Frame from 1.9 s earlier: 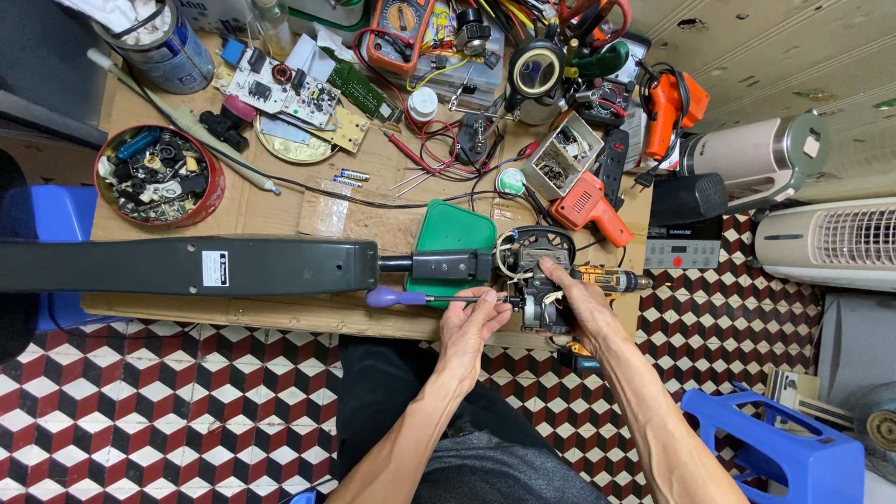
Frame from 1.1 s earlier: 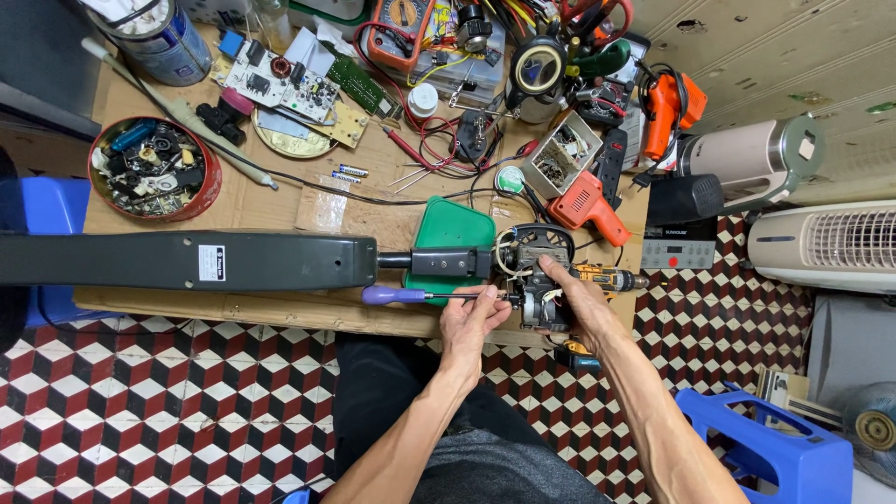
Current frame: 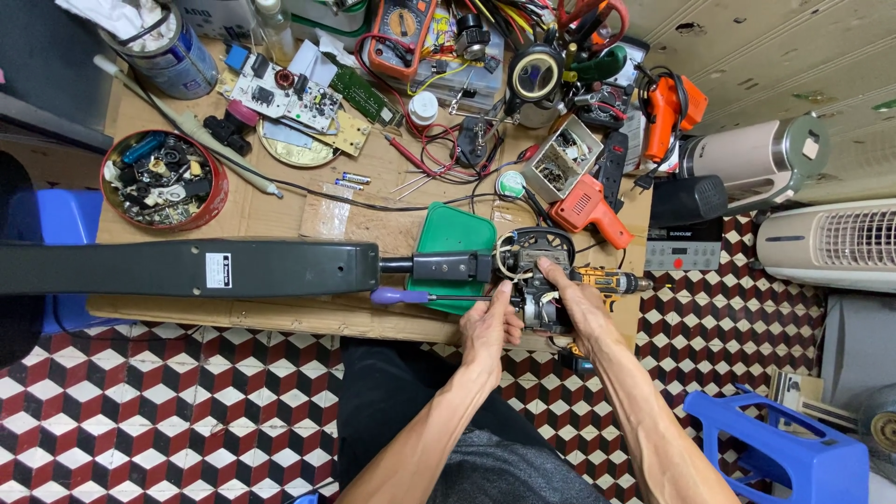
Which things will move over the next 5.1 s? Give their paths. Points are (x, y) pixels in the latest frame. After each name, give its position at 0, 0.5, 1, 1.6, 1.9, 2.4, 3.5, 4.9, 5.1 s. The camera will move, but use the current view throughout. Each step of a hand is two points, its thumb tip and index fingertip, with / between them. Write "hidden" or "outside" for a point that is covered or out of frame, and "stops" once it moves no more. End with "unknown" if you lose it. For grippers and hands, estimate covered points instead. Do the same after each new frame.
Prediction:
left hand: (502, 284)/(505, 310) (504, 285)/(507, 313) (485, 300)/(499, 328) (442, 323)/(443, 343) (377, 299)/(381, 298) (375, 299)/(385, 292) (375, 297)/(394, 296) (382, 278)/(385, 295) (375, 286)/(385, 285)
right hand: (545, 262)/(540, 296) (602, 294)/(550, 291) (538, 344)/(515, 323) (495, 314)/(489, 306) (495, 317)/(488, 309) (542, 342)/(537, 329) (537, 319)/(533, 321) (531, 316)/(523, 318) (531, 318)/(525, 318)

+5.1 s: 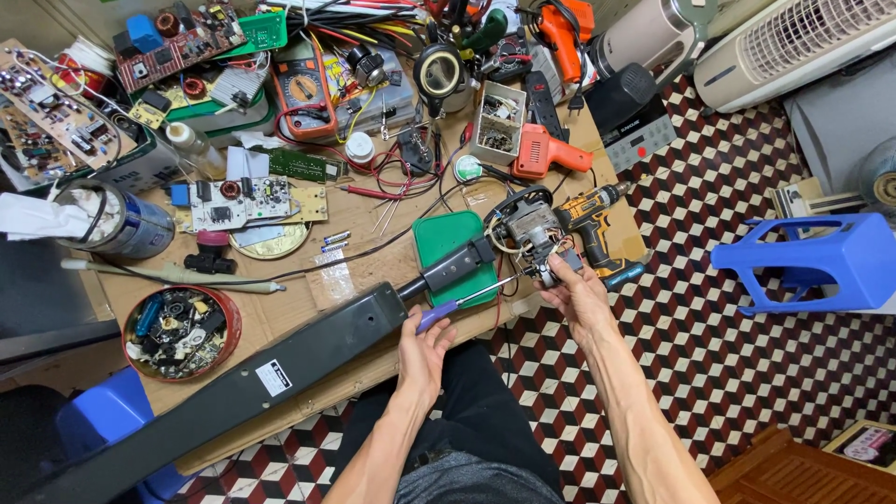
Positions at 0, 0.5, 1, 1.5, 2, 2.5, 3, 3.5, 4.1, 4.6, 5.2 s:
purple-handled screwdriver: (452, 305) (452, 303) (449, 305) (449, 305) (448, 304) (451, 306) (451, 304) (460, 306) (436, 345) (440, 344) (462, 323)
left hand: (416, 313)/(424, 307) (412, 315)/(422, 310) (407, 316)/(419, 311) (412, 319)/(417, 310) (412, 312)/(433, 327) (412, 307)/(433, 337) (414, 311)/(436, 312) (420, 308)/(443, 319) (395, 351)/(417, 370) (400, 350)/(424, 368) (427, 333)/(448, 350)
right hand: (552, 258)/(550, 261) (549, 251)/(561, 247) (547, 247)/(572, 237) (562, 239)/(573, 231) (566, 248)/(553, 254) (535, 278)/(539, 264) (526, 283)/(525, 276) (522, 283)/(513, 273) (523, 280)/(516, 280) (525, 278)/(521, 281) (512, 285)/(503, 275)

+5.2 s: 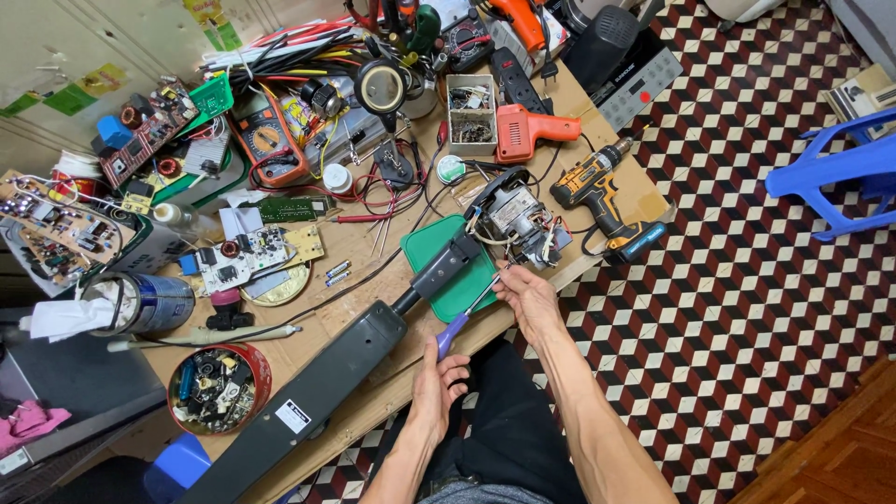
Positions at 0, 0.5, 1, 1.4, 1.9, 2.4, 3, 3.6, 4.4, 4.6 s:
purple-handled screwdriver: (461, 321) (455, 315) (455, 313) (454, 307) (457, 307) (460, 307) (438, 317) hidden hidden hidden
left hand: (426, 338)/(454, 349) (421, 337)/(445, 345) (422, 335)/(438, 343) (422, 331)/(426, 325) (417, 321)/(437, 337) (440, 342)/(444, 354) (514, 265)/(510, 250) (520, 264)/(514, 254) stops

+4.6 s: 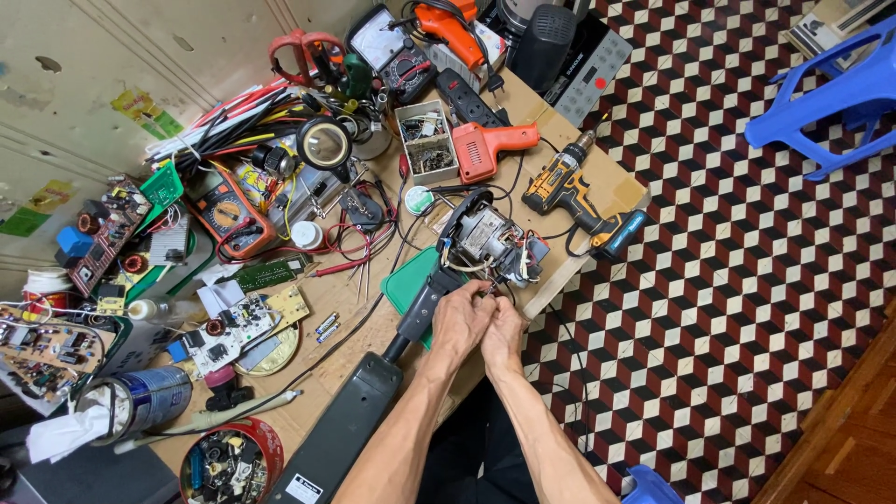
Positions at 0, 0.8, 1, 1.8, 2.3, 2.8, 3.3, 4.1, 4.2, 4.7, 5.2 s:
dark gray pedestal fan with exposed motor: (335, 440) (335, 440) (335, 440) (335, 440) (335, 440) (335, 440) (335, 440) (299, 422) (299, 415) (314, 403) (315, 406)
purple-handled screwdriver: hidden (459, 376) (448, 388) (454, 383) (458, 381) (472, 376) (446, 373) (520, 241) (516, 241) (524, 221) (531, 216)
left hand: (487, 300)/(485, 283) (489, 293)/(484, 282) (487, 291)/(484, 282) (491, 291)/(482, 283) (474, 289)/(468, 285) (311, 330)/(316, 325) (272, 340)/(273, 335) (450, 268)/(459, 265) (455, 262)/(464, 261) (461, 257)/(470, 255) (434, 272)/(397, 251)
right hand: (478, 300)/(479, 306) (481, 298)/(480, 305) (480, 304)/(471, 296) (476, 301)/(473, 295) (471, 314)/(466, 306) (472, 336)/(474, 339) (461, 344)/(460, 343) (480, 216)/(489, 220) (473, 217)/(480, 223) (482, 204)/(495, 220) (480, 212)/(499, 223)

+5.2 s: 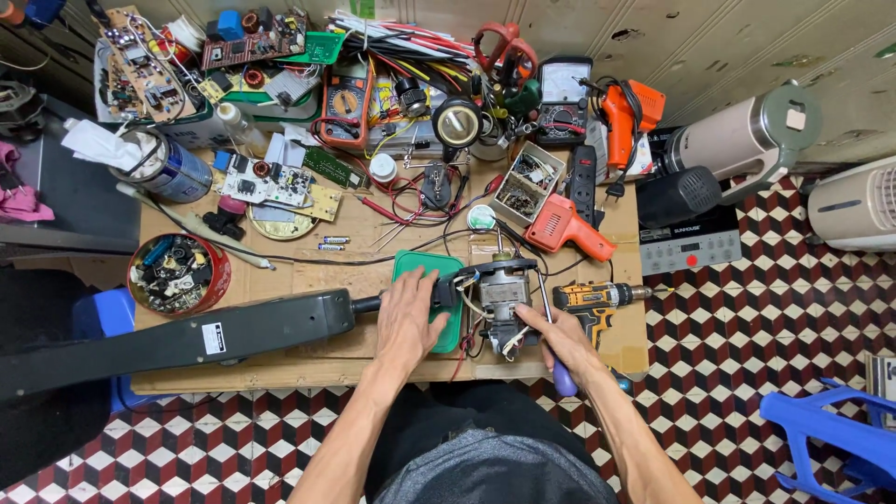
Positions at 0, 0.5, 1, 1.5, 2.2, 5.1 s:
dark gray pedestal fan with exposed motor: (256, 328) (264, 331) (253, 342) (227, 345) (226, 338) (255, 342)
purple-handled screwdriver: (556, 350) (552, 334) (539, 320) (528, 308) (520, 294) hidden
left hand: (443, 315)/(432, 272) (423, 316)/(425, 277) (326, 362)/(315, 285) (292, 367)/(301, 298) (290, 358)/(296, 295) (57, 357)/(129, 349)
right hand: (522, 309)/(526, 326) (513, 289)/(520, 269) (499, 304)/(520, 256) (471, 267)/(496, 237) (463, 242)/(482, 233) unknown

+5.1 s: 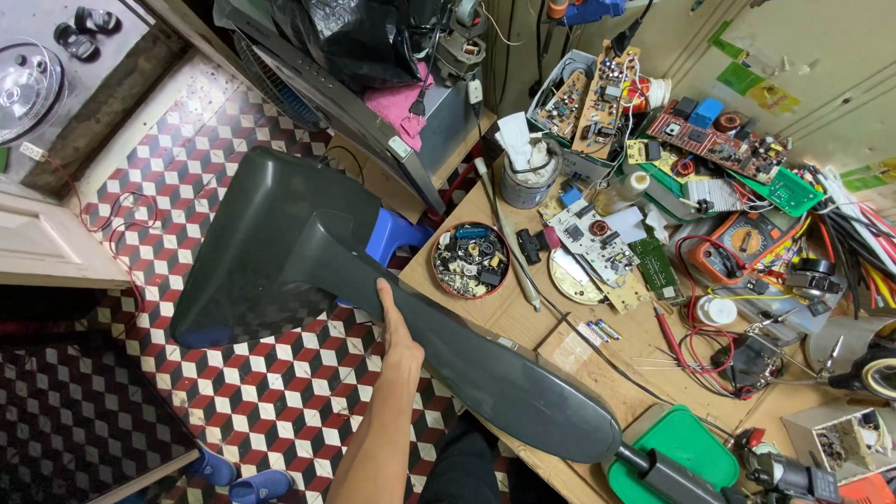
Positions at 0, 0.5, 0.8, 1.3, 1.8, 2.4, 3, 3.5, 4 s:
dark gray pedestal fan with exposed motor: (490, 375) (501, 370) (543, 381) (558, 387) (567, 402) (561, 394) (559, 390) (559, 388) (558, 397)
left hand: (380, 282)/(400, 296) (418, 312)/(418, 317) (628, 458)/(627, 410) outside/(757, 490) outside/(745, 494) outside/(756, 498) outside/(757, 498) stops

